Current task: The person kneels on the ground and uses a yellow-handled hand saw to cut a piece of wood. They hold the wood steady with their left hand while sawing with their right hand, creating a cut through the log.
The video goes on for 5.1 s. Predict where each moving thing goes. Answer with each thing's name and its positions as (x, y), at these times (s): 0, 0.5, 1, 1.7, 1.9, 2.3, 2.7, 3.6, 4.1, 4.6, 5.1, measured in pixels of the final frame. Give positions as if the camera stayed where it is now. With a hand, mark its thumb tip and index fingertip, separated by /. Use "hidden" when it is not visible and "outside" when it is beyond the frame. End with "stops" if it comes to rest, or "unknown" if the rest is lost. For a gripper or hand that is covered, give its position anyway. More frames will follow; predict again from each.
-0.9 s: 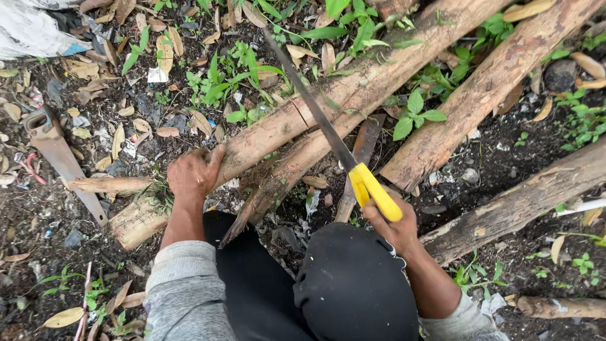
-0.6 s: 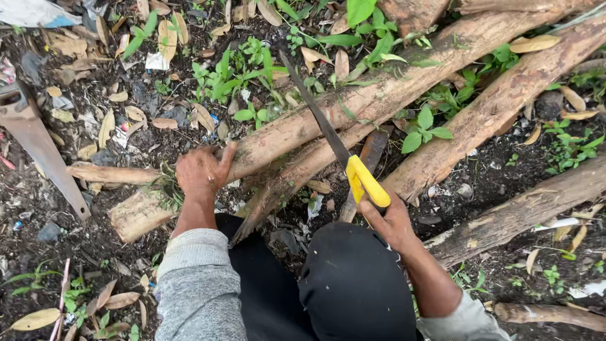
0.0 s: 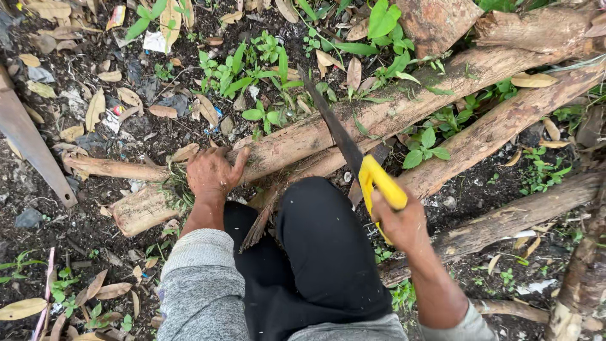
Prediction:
yellow-handled hand saw: (352, 155) (337, 141) (337, 144) (348, 169) (340, 150) (322, 105) (332, 127) (350, 175) (321, 115) (316, 102) (317, 102)
right hand: (377, 206)/(378, 194) (362, 195)/(368, 188) (361, 201)/(366, 187) (367, 221)/(371, 207) (364, 206)/(367, 196) (349, 172)/(362, 170) (353, 181)/(362, 169) (360, 211)/(368, 192) (344, 173)/(352, 173) (335, 160)/(353, 167) (338, 160)/(350, 152)

